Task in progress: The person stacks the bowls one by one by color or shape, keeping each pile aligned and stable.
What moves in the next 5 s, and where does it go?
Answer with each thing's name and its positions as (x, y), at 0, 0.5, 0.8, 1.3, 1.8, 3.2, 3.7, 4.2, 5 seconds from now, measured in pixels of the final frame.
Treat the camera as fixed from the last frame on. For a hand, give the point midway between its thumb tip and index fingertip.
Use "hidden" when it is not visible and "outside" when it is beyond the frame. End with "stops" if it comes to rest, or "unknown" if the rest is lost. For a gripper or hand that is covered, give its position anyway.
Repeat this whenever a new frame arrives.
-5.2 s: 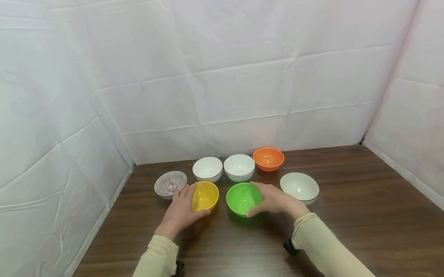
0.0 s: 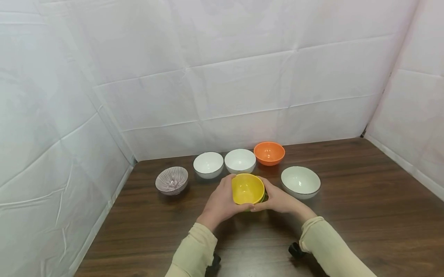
left hand: (246, 188) (246, 188) (246, 188) (246, 189) (244, 187) (186, 175) (172, 179) stops

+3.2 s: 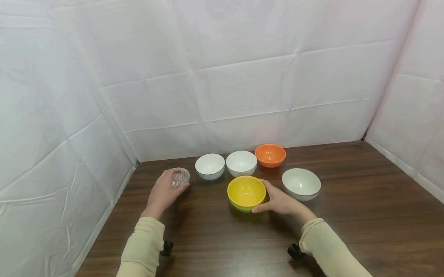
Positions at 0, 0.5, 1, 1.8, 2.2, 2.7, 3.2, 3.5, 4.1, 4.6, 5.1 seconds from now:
purple striped bowl: (175, 179) (174, 180) (174, 180) (174, 180) (174, 180) (175, 180) (176, 179) (177, 178) (180, 177) (182, 176) (185, 176)
left hand: (188, 176) (174, 179) stops

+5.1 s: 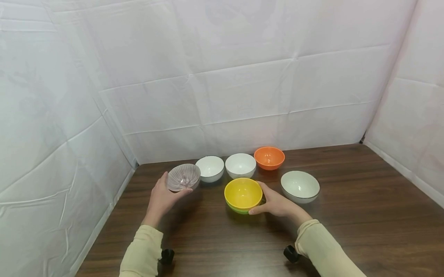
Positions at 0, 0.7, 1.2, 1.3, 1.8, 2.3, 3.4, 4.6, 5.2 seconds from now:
purple striped bowl: (184, 178) (192, 177) (200, 176) (202, 176) (207, 176) (213, 175) (231, 179) hidden (243, 191)
left hand: (182, 178) (190, 177) (198, 176) (199, 176) (205, 176) (211, 175) (227, 179) unknown

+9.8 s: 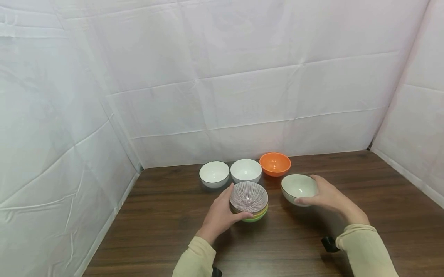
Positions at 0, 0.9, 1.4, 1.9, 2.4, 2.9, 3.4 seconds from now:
pale green bowl with dark rim: (300, 189) (297, 188) (294, 186) (291, 184) (287, 181) (281, 178) (271, 177)

